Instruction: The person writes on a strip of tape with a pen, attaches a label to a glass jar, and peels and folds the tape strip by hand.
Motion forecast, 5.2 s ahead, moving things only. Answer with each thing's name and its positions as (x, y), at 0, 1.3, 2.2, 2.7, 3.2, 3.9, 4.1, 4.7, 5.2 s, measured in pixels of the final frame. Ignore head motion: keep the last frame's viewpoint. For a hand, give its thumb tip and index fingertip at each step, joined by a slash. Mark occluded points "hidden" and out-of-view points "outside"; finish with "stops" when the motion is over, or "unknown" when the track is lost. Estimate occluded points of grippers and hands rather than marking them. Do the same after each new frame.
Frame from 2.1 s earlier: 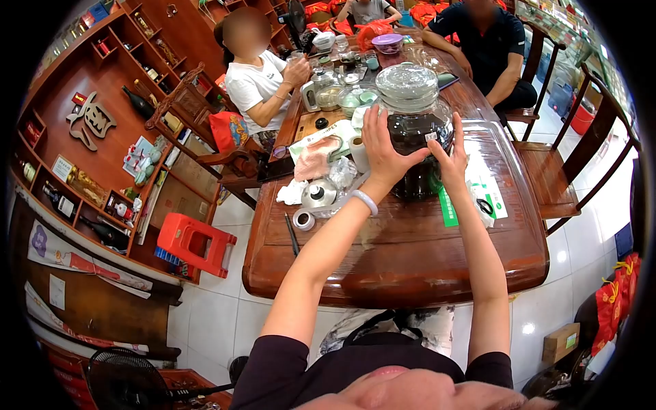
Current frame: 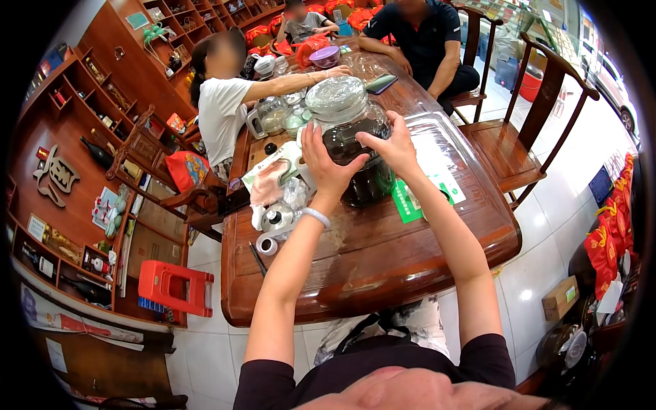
right hand: (359, 136)/(390, 114) (365, 225)/(367, 222) stops

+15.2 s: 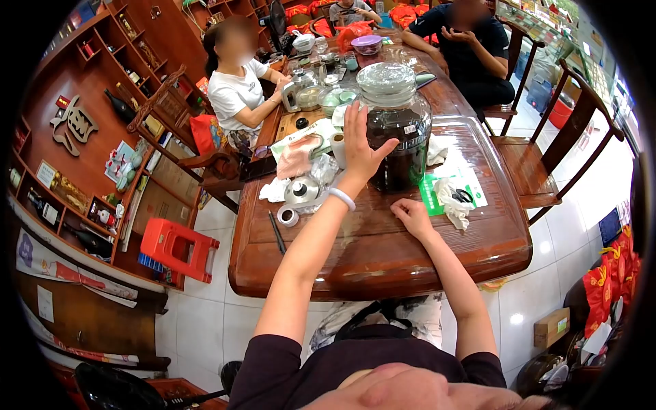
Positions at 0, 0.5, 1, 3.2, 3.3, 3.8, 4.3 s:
right hand: (393, 208)/(394, 207) (393, 208)/(394, 206) (401, 202)/(401, 201) (402, 218)/(404, 215) stops

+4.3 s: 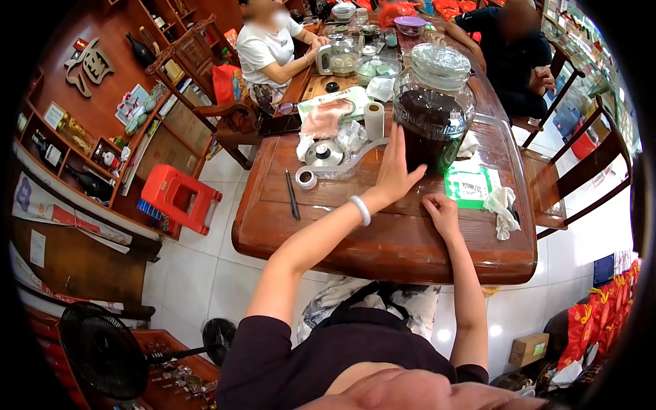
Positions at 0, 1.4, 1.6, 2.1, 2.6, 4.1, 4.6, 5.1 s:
small roll of white label tape: (306, 178) (307, 179) (309, 180) (357, 207) (375, 216) (362, 207) (364, 209) (370, 211)
left hand: (423, 163)/(397, 127) (316, 180)/(304, 166) (315, 182)/(307, 168) (361, 216)/(361, 199) (372, 222)/(369, 200) (356, 204)/(357, 200) (362, 200)/(362, 197) (364, 203)/(363, 199)
right hand: (425, 201)/(427, 199) (425, 200)/(426, 199) (425, 201)/(426, 199) (372, 219)/(375, 197) (379, 218)/(380, 210) (392, 225)/(391, 218) (392, 232)/(389, 228) (382, 234)/(380, 224)

